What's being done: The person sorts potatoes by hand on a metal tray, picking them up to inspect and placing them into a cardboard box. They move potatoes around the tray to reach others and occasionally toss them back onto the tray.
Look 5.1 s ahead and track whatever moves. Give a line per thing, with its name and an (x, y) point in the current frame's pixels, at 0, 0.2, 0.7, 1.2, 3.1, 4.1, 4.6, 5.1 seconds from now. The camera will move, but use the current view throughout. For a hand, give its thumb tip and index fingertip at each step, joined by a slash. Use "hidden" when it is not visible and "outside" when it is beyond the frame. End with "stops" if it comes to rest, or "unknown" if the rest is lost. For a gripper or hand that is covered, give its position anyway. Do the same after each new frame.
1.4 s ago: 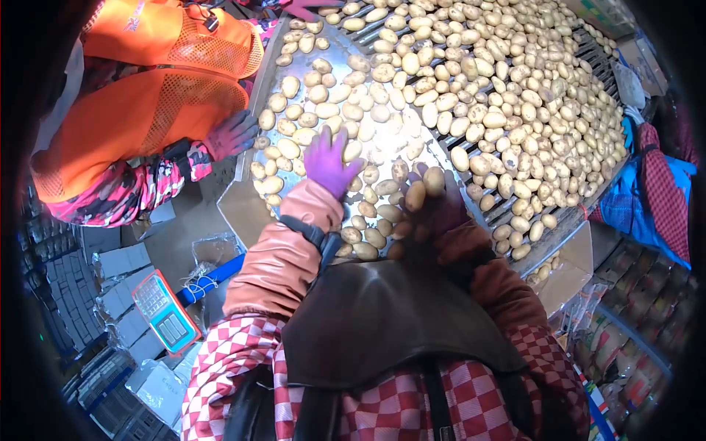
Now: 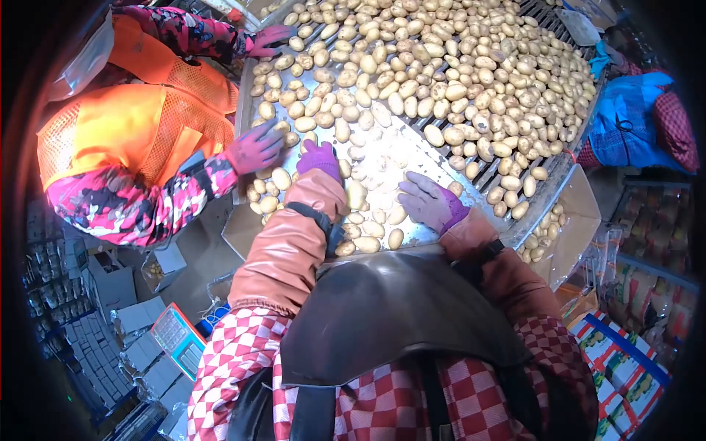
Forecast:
oval yellow potato: hidden hidden hidden hidden hidden hidden (372, 109) (387, 150)
left hand: (333, 161)/(328, 150) (328, 164)/(323, 156) (356, 203)/(354, 179) (349, 191)/(351, 171) (419, 203)/(422, 185) (321, 224)/(304, 205) (346, 190)/(341, 170) (314, 150)/(301, 144)
right hand: (425, 183)/(409, 177) (427, 185)/(413, 176) (412, 190)/(395, 188) (449, 204)/(429, 196) (584, 262)/(580, 246) (378, 151)/(378, 119) (376, 110)/(370, 94) (391, 153)/(387, 149)

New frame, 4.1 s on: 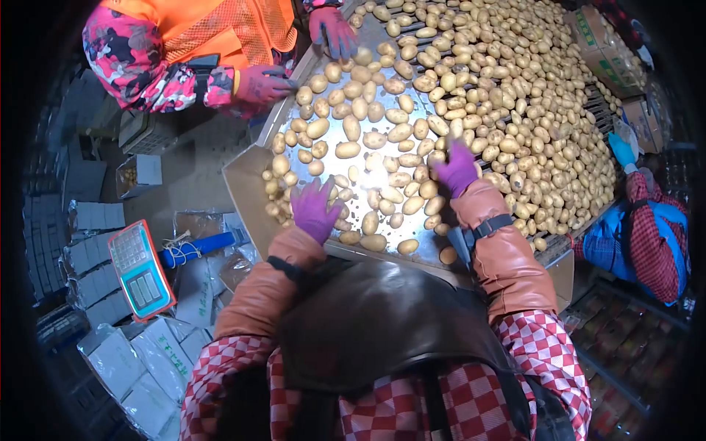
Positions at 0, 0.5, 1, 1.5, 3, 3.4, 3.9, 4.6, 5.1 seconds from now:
oval yellow potato: hidden (439, 125) (443, 170) hidden (508, 340) hidden hidden hidden hidden
plump yellow potato: hidden hidden hidden (301, 176) (525, 326) hidden hidden hidden hidden
left hand: (341, 205)/(332, 180) (382, 185)/(386, 165) (364, 132)/(353, 120) (306, 176)/(300, 159) (411, 191)/(424, 173) (379, 232)/(392, 212) (362, 211)/(367, 189) (391, 181)/(395, 155) (364, 195)/(367, 179)
right hand: (428, 165)/(440, 136) (443, 127)/(443, 110) (447, 175)/(442, 168) (418, 185)/(416, 182) (529, 321)/(524, 312) (495, 256)/(494, 248) (416, 202)/(416, 185) (446, 143)/(441, 129) (436, 182)/(433, 167)

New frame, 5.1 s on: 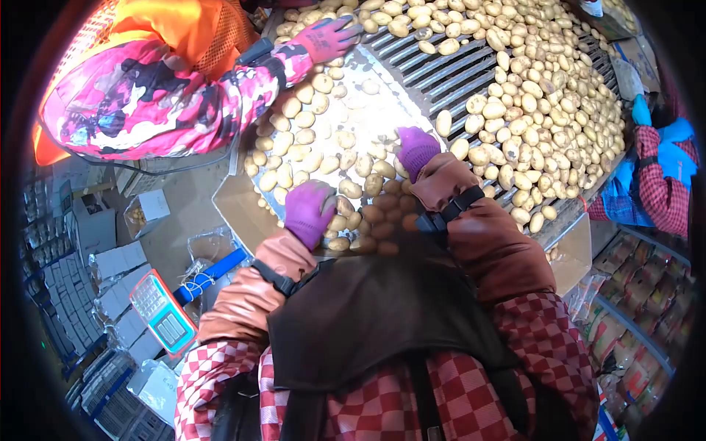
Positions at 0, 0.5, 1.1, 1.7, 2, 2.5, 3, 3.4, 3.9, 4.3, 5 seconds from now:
handful of small potatoes: hidden hidden (450, 235) (472, 306) hidden hidden hidden hidden hidden hidden hidden
left hand: (339, 205)/(338, 187) (412, 145)/(409, 141) (440, 247)/(444, 214) (405, 222)/(420, 203) (369, 194)/(381, 177) (321, 230)/(323, 207) (338, 241)/(342, 223) (311, 176)/(316, 176) (352, 207)/(348, 177) (336, 228)/(334, 209) (293, 170)/(288, 159)
right hand: (416, 170)/(411, 154) (452, 203)/(443, 191) (460, 227)/(439, 215) (486, 307)/(480, 291) (470, 373)/(477, 364) (493, 302)/(486, 285) (449, 222)/(456, 201) (409, 246)/(409, 220) (443, 224)/(437, 208) (434, 208)/(430, 190) (477, 142)/(483, 125)

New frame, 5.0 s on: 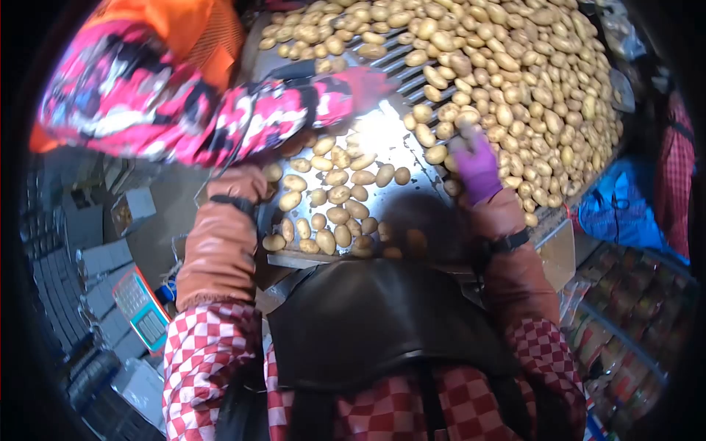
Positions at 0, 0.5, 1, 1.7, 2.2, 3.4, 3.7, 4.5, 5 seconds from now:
oblong pale potato: hidden hidden (357, 181) (430, 221) (493, 256) hidden hidden hidden hidden
slender yellow potato: hidden hidden hidden hidden hidden (307, 200) (263, 246) (285, 227) (409, 235)
long yellow potato: hidden hidden hidden hidden hidden hidden hidden (371, 217) (427, 231)
left hand: (271, 171)/(267, 160) (283, 145)/(269, 128) (366, 192)/(358, 167) (390, 210)/(391, 184) (323, 234)/(324, 210) (316, 201)/(312, 184) (264, 251)/(260, 235) (286, 239)/(285, 217) (343, 196)/(343, 173)
right hand: (453, 146)/(460, 128) (429, 176)/(438, 152) (440, 139)/(456, 118) (429, 219)/(421, 197) (483, 259)/(493, 239) (399, 189)/(404, 188) (374, 216)/(371, 194) (362, 225)/(350, 203) (445, 218)/(424, 205)

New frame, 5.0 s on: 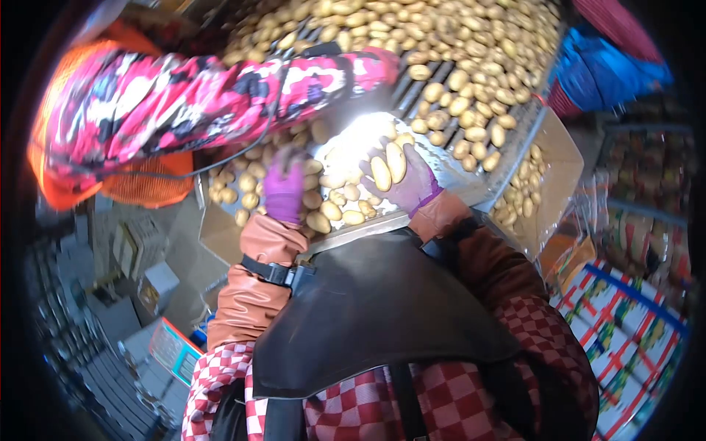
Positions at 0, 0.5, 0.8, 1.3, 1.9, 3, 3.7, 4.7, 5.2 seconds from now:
slender yellow potato: (381, 173) (507, 236) hidden hidden hidden hidden hidden hidden hidden
long yellow potato: (396, 162) (519, 234) hidden hidden hidden hidden hidden hidden hidden
large oblong potato: hidden hidden hidden hidden hidden hidden hidden (357, 125) (378, 135)
left hand: (301, 161)/(294, 143) (353, 178)/(348, 148) (350, 176)/(348, 147) (331, 209)/(325, 176) (297, 219)/(280, 191) (300, 213)/(295, 190) (294, 160)/(281, 138) (285, 126)/(278, 105) (268, 148)/(257, 127)
right hand: (407, 142)/(381, 139) (500, 228)/(505, 220) (588, 289)/(588, 283) (496, 181)/(480, 169) (352, 189)/(344, 171) (418, 121)/(420, 101) (320, 114)/(311, 102) (362, 113)/(346, 122) (371, 111)/(357, 133)

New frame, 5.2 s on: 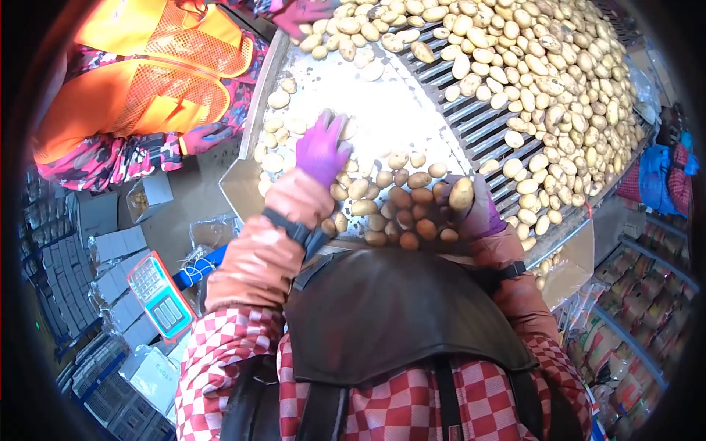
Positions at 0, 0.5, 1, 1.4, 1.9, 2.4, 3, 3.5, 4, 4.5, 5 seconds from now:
large oblong potato: (461, 195) (463, 212) (465, 240) (543, 311) hidden hidden hidden hidden hidden hidden hidden
oval yellow potato: (347, 130) (350, 135) (444, 246) (539, 298) hidden hidden hidden hidden hidden hidden hidden
left hand: (345, 144)/(343, 117) (356, 140)/(353, 119) (444, 268)/(475, 226) (421, 229)/(433, 209) (338, 230)/(335, 198) (320, 216)/(305, 187) (398, 220)/(413, 190) (424, 222)/(432, 195) (318, 213)/(307, 194) (316, 199)/(311, 186) (358, 178)/(355, 152)
right hand: (468, 172)/(442, 180) (475, 194)/(446, 196) (484, 228)/(460, 215) (547, 301)/(547, 293) (574, 311)/(574, 296) (527, 269)/(530, 265) (547, 298)/(544, 288) (565, 305)/(568, 294) (485, 229)/(483, 216) (426, 199)/(432, 176) (431, 208)/(420, 186)

